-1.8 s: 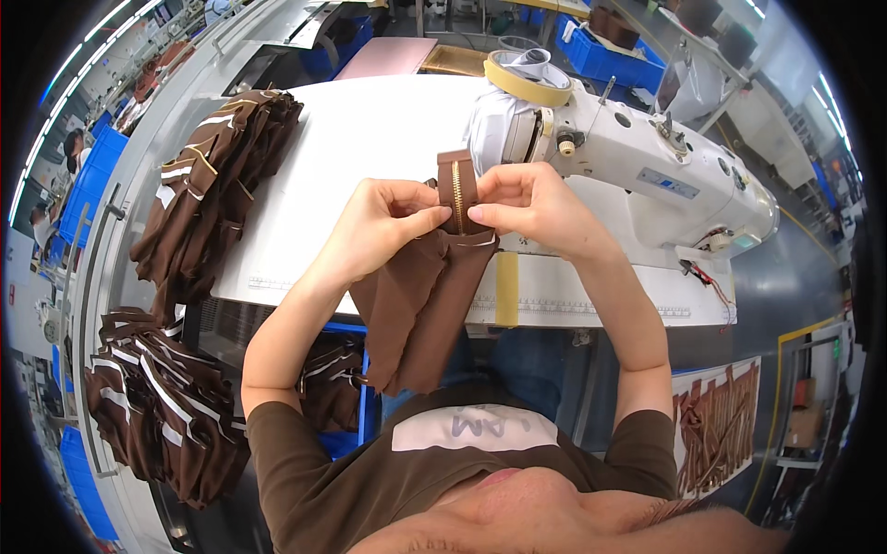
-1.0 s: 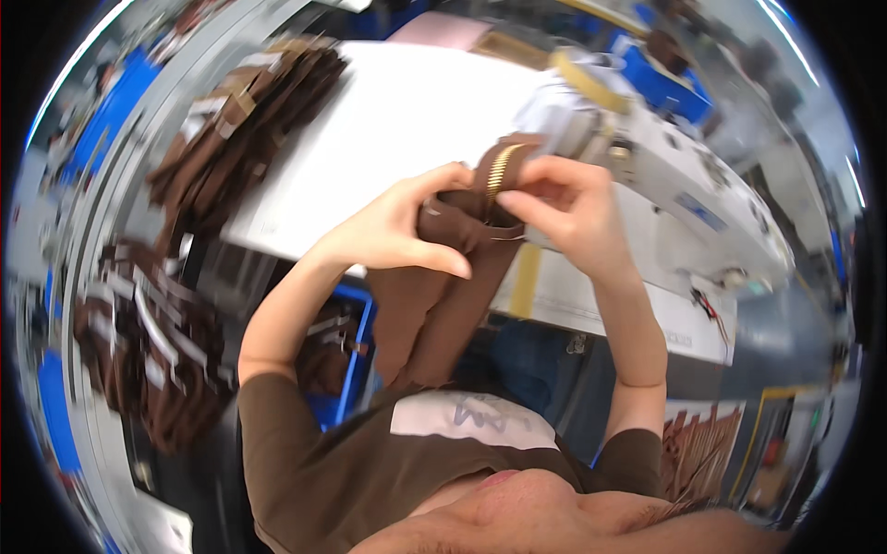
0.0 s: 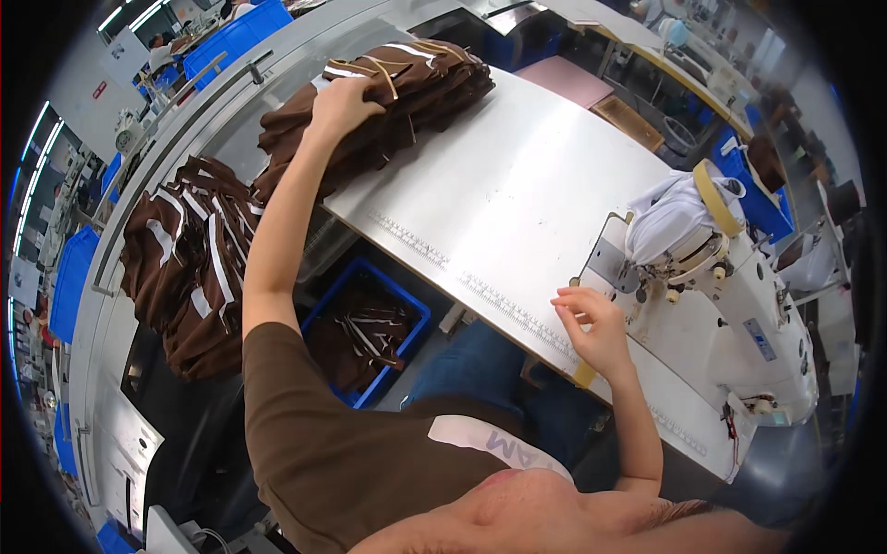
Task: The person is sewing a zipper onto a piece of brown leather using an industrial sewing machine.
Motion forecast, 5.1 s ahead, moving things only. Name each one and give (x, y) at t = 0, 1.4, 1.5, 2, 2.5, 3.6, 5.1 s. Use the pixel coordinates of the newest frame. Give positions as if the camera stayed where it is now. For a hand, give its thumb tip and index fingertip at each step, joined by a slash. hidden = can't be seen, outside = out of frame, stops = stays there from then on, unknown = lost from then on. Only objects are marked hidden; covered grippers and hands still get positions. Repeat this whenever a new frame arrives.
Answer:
brown zippered pouch with white strips: (358, 94) (506, 285) (508, 281) (514, 293) (526, 296) (527, 309) (528, 344)
left hand: (385, 101)/(376, 85) (565, 189)/(548, 201) (565, 163)/(547, 188) (589, 201)/(575, 212) (577, 139)/(570, 163) (552, 258)/(559, 239) (562, 276)/(564, 274)
right hand: (564, 308)/(558, 302) (568, 217)/(572, 210) (570, 220)/(576, 218) (587, 221)/(593, 216) (556, 265)/(582, 257) (576, 223)/(567, 227) (596, 296)/(587, 279)

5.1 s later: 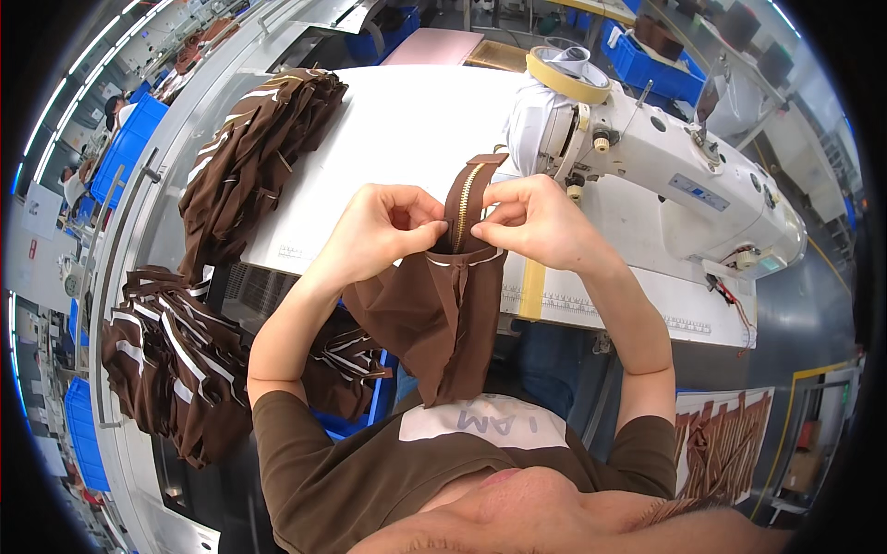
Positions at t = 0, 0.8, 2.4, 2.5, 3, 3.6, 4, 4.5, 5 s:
brown zippered pouch with white strips: (437, 305) (434, 338) hidden hidden hidden hidden hidden hidden hidden
brown zippered pouch with white strips: hidden hidden (381, 228) (402, 231) (430, 271) (476, 281) (476, 286) (448, 277) (444, 277)
left hand: (438, 228)/(442, 225) (407, 320)/(404, 292) (410, 295)/(427, 251) (433, 296)/(439, 264) (423, 203)/(425, 186) (375, 197)/(384, 190) (396, 170)/(398, 160) (375, 142)/(375, 139) (376, 130)/(393, 130)
right hand: (481, 231)/(467, 219) (462, 264)/(452, 255) (437, 228)/(431, 193) (443, 283)/(428, 248) (454, 218)/(456, 201) (477, 251)/(495, 236) (413, 162)/(418, 160) (399, 156)/(406, 156) (404, 158)/(396, 132)

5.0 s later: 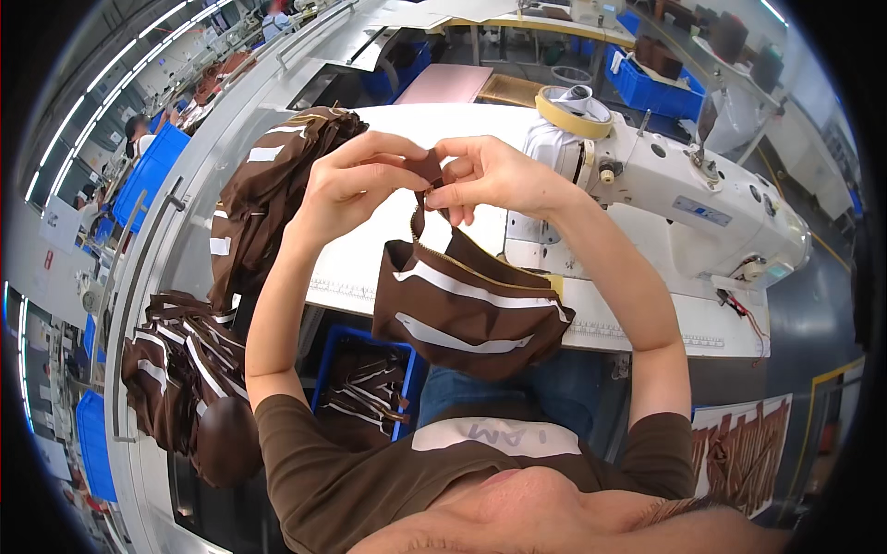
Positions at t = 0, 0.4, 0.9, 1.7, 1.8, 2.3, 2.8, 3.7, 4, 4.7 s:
brown zippered pouch with white strips: (468, 305) (458, 297) (457, 295) (427, 292) (413, 305) (375, 310) (446, 310) (472, 336) (476, 337) (480, 343)
left hand: (403, 172)/(419, 172) (439, 214)/(440, 199) (402, 183)/(424, 160) (366, 160)/(378, 148) (362, 166)/(369, 153) (336, 142)/(333, 135) (423, 227)/(398, 224) (428, 288)/(425, 286) (425, 261)/(428, 247) (443, 291)/(445, 281)
right hand: (429, 197)/(421, 173) (442, 194)/(436, 184) (442, 180)/(440, 176) (419, 220)/(435, 195) (376, 218)/(398, 187) (388, 227)/(371, 196) (427, 222)/(425, 216) (456, 263)/(462, 260) (463, 266)/(465, 266) (474, 283)/(473, 281)

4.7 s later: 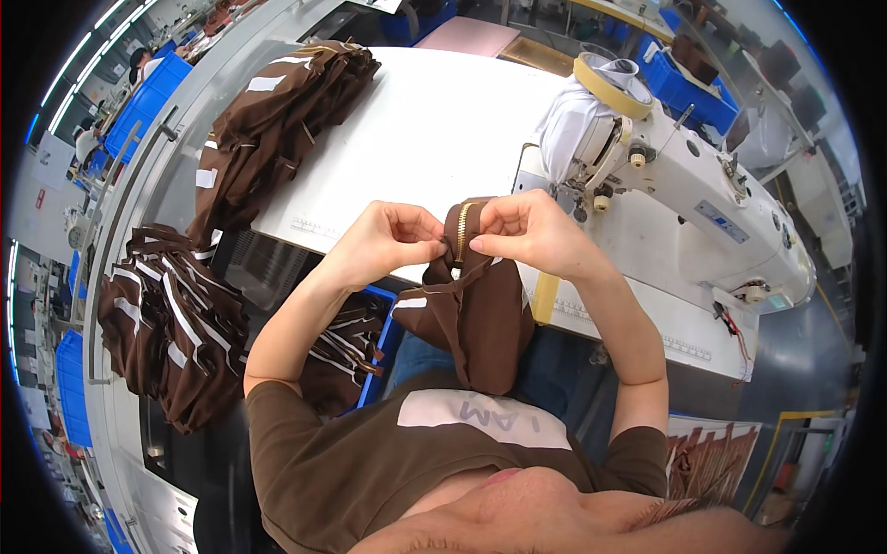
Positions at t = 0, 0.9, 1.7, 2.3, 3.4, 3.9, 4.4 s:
brown zippered pouch with white strips: (471, 312) (448, 212) (444, 284) (470, 297) (467, 291) (496, 292) (412, 272)
left hand: (439, 249)/(442, 239) (386, 101)/(387, 96) (440, 213)/(445, 199) (466, 237)/(464, 235) (432, 202)/(458, 215) (455, 240)/(452, 234) (445, 199)/(442, 194)
right hand: (475, 246)/(473, 243) (465, 77)/(476, 69) (483, 224)/(485, 223) (494, 241)/(502, 234) (503, 212)/(496, 213) (585, 216)/(584, 215) (484, 239)/(503, 236)

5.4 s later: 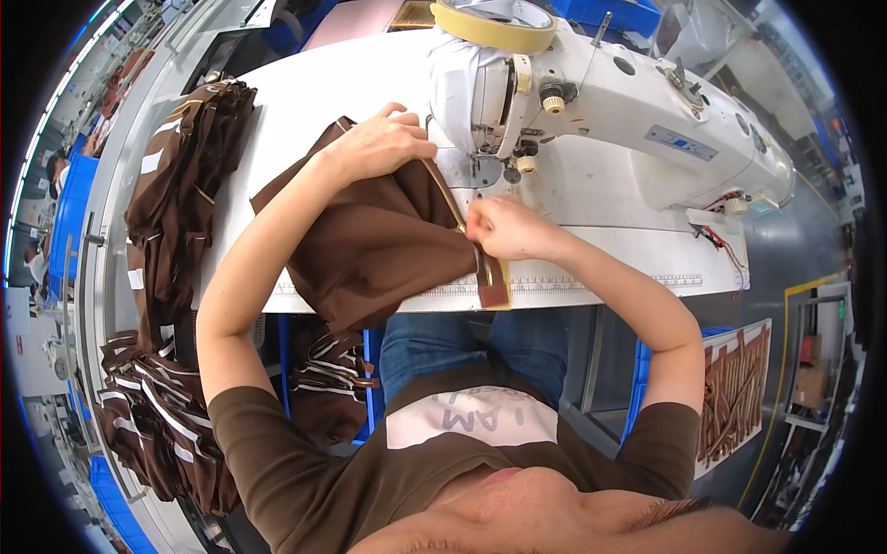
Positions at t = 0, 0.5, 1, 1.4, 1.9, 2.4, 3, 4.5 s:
brown zippered pouch with white strips: (371, 238) (379, 229) (379, 221) (402, 198) (377, 169) (378, 177) (385, 176) (393, 168)
left hand: (417, 155)/(420, 154) (443, 195)/(451, 185) (443, 177)/(447, 149) (450, 158)/(461, 136) (473, 227)/(482, 192) (470, 238)/(486, 202) (469, 254)/(483, 228) (453, 238)/(457, 226)
right hand: (470, 238)/(482, 235) (458, 241)/(478, 239) (489, 258)/(498, 259) (496, 228)/(479, 210) (529, 207)/(520, 192) (544, 170)/(544, 159) (525, 178)/(527, 174) (493, 263)/(485, 251)

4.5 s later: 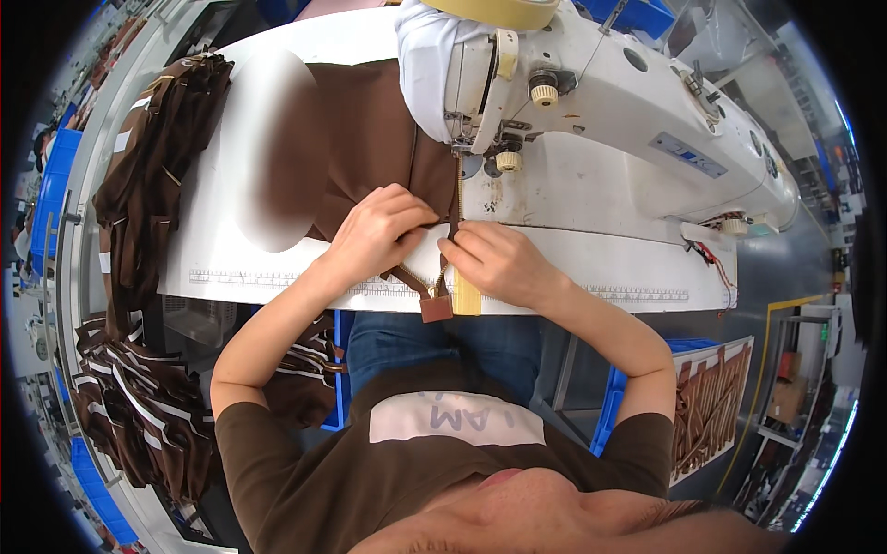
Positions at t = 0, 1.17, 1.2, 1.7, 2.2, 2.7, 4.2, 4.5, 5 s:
brown zippered pouch with white strips: (363, 152) (353, 117) (352, 117) (345, 107) (343, 107) (347, 94) (264, 206) (259, 210) (309, 306)
left hand: (422, 231)/(428, 218) (426, 205)/(440, 190) (426, 201)/(438, 187) (428, 182)/(435, 170) (425, 191)/(442, 177) (418, 172)/(433, 162) (232, 311)/(214, 325) (284, 295)/(263, 273) (336, 217)/(337, 206)
right hand: (465, 260)/(457, 247) (471, 233)/(460, 220) (472, 230)/(460, 217) (471, 208)/(461, 195) (477, 209)/(464, 196) (498, 192)/(491, 194) (343, 229)/(329, 224) (314, 268)/(306, 228) (340, 208)/(347, 193)

